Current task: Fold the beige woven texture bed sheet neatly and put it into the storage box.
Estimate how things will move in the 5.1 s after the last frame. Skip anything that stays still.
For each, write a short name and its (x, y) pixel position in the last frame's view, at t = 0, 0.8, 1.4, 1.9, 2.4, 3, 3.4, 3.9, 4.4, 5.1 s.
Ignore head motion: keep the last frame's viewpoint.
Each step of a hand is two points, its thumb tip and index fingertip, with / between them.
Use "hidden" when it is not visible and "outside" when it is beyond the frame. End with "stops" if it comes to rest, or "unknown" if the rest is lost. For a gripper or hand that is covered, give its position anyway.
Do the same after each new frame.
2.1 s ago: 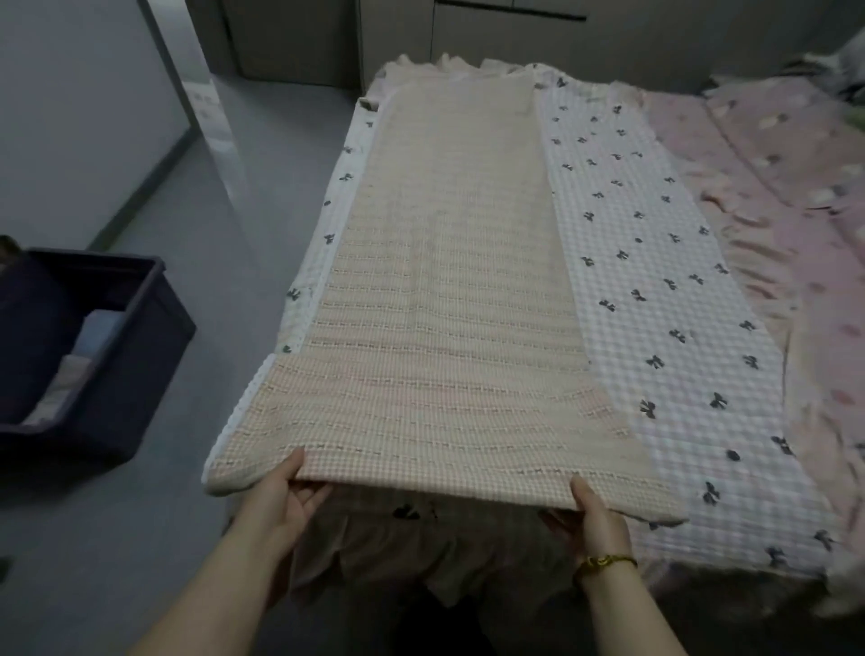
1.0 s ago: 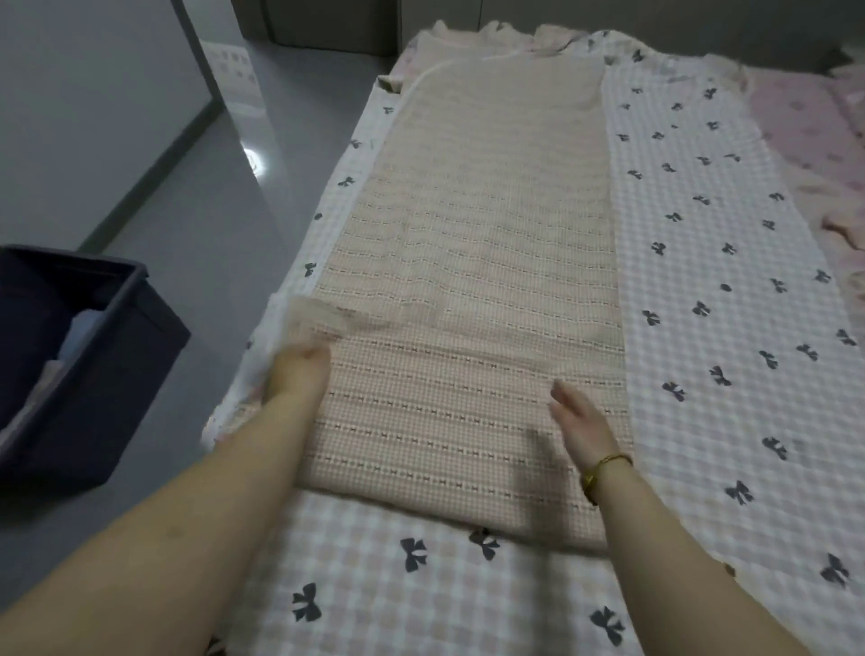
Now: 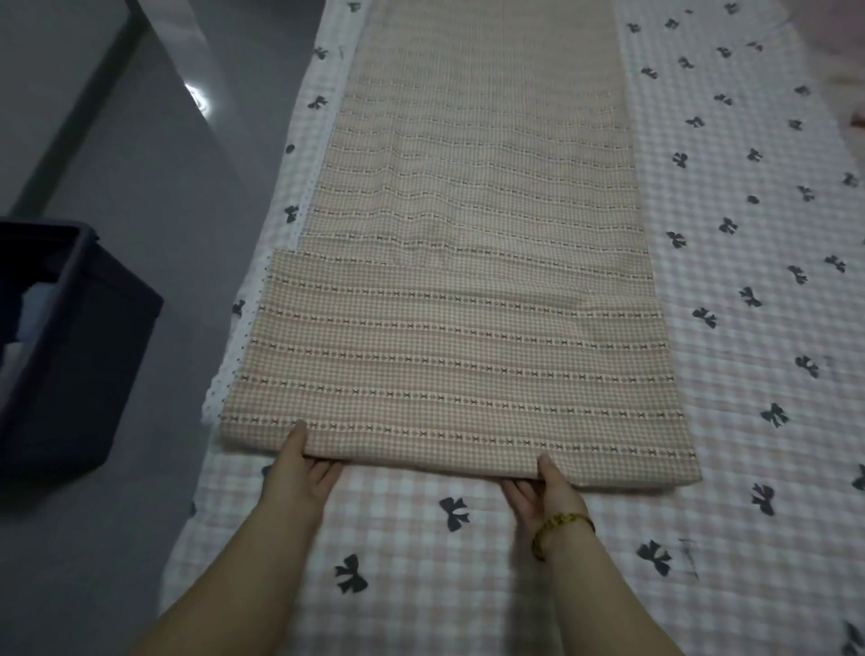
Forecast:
beige woven bed sheet with white lace trim: (466, 250) (486, 345) (492, 364) (488, 232) (488, 232) (489, 232) (489, 229) (472, 393) (501, 472) (502, 284)
left hand: (311, 419)/(318, 425) (248, 627)/(256, 580) (243, 631)/(252, 640) (316, 214)/(327, 231) (395, 371)/(367, 340) (363, 388)/(372, 394) (341, 370)/(346, 373) (248, 618)/(265, 575) outside (384, 235)/(394, 237)
right hand: (533, 456)/(519, 459) outside outside (647, 273)/(625, 283) (511, 387)/(527, 355) (581, 417)/(564, 427) (624, 412)/(605, 412) outside outside (626, 317)/(639, 294)

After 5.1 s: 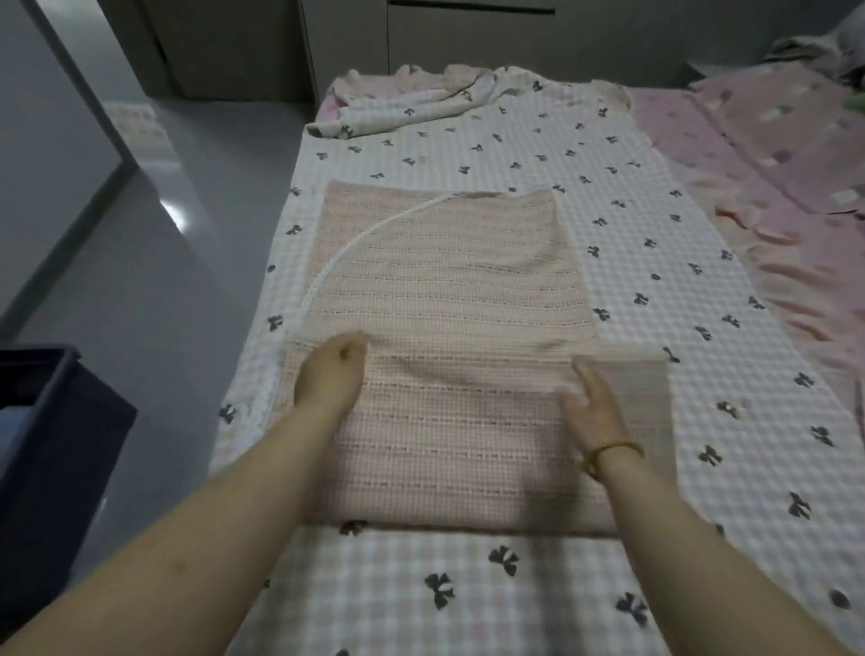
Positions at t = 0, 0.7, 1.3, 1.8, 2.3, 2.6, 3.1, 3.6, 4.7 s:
beige woven bed sheet with white lace trim: (459, 365) (452, 360) (457, 369) (476, 542) (472, 520) (482, 436) (467, 417) (465, 414) (446, 400)
left hand: (356, 338)/(364, 338) (410, 523)/(399, 485) (356, 488)/(383, 439) outside outside (392, 417)/(399, 420) (412, 469)/(389, 483) (352, 410)/(332, 388) (418, 368)/(400, 358)
right hand: (556, 384)/(565, 363) (490, 527)/(501, 494) (559, 511)/(536, 453) outside outside (648, 449)/(642, 464) (499, 467)/(517, 439) (525, 459)/(527, 428) (477, 301)/(492, 299)

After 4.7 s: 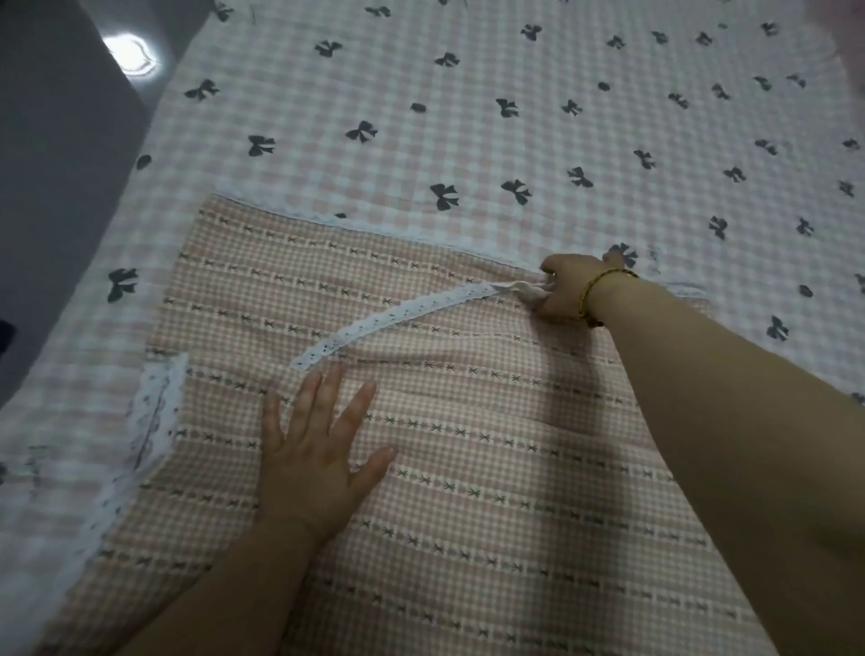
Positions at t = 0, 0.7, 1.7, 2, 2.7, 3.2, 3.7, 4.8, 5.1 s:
beige woven bed sheet with white lace trim: (432, 433) (439, 593) (446, 637) (452, 590) (435, 596) (439, 621) outside (630, 625) (627, 634)
left hand: (389, 427)/(363, 383) (373, 617)/(405, 556) (303, 621)/(288, 581) (211, 384)/(122, 332) (63, 469)/(29, 528) (106, 534)/(118, 518) outside outside/(673, 552) (571, 654)/(466, 558)
right hand: (518, 295)/(543, 295) outside/(531, 627) (411, 641)/(465, 471) unknown

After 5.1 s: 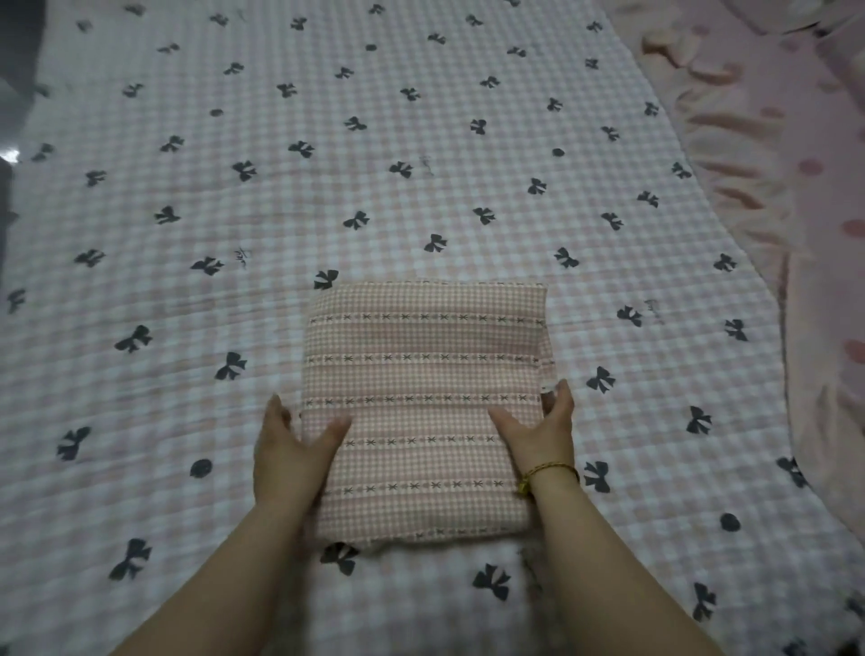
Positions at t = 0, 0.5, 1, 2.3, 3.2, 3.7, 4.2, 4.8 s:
beige woven bed sheet with white lace trim: (426, 410) (370, 448) hidden outside outside outside outside outside
left hand: (353, 413)/(287, 388) (262, 479)/(264, 456) unknown
right hand: (487, 401)/(555, 372) (438, 429)/(487, 387) outside outside outside outside outside outside

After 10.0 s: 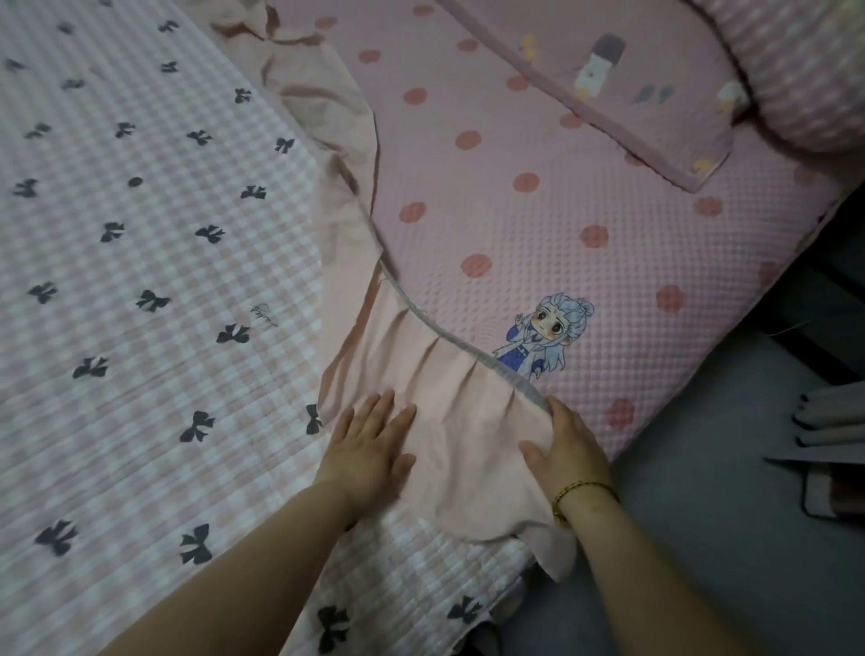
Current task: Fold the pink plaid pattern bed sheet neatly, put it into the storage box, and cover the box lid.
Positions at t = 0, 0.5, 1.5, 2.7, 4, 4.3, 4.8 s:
pink plaid bed sheet with bows and ruffle: (189, 338) (183, 358) (82, 420) outside outside outside hidden
left hand: (409, 455)/(410, 393) (413, 377)/(395, 368) (242, 486)/(246, 463) outside outside outside outside
right hand: (519, 429)/(549, 383) (461, 470)/(456, 417) outside/(342, 602) outside outside outside outside

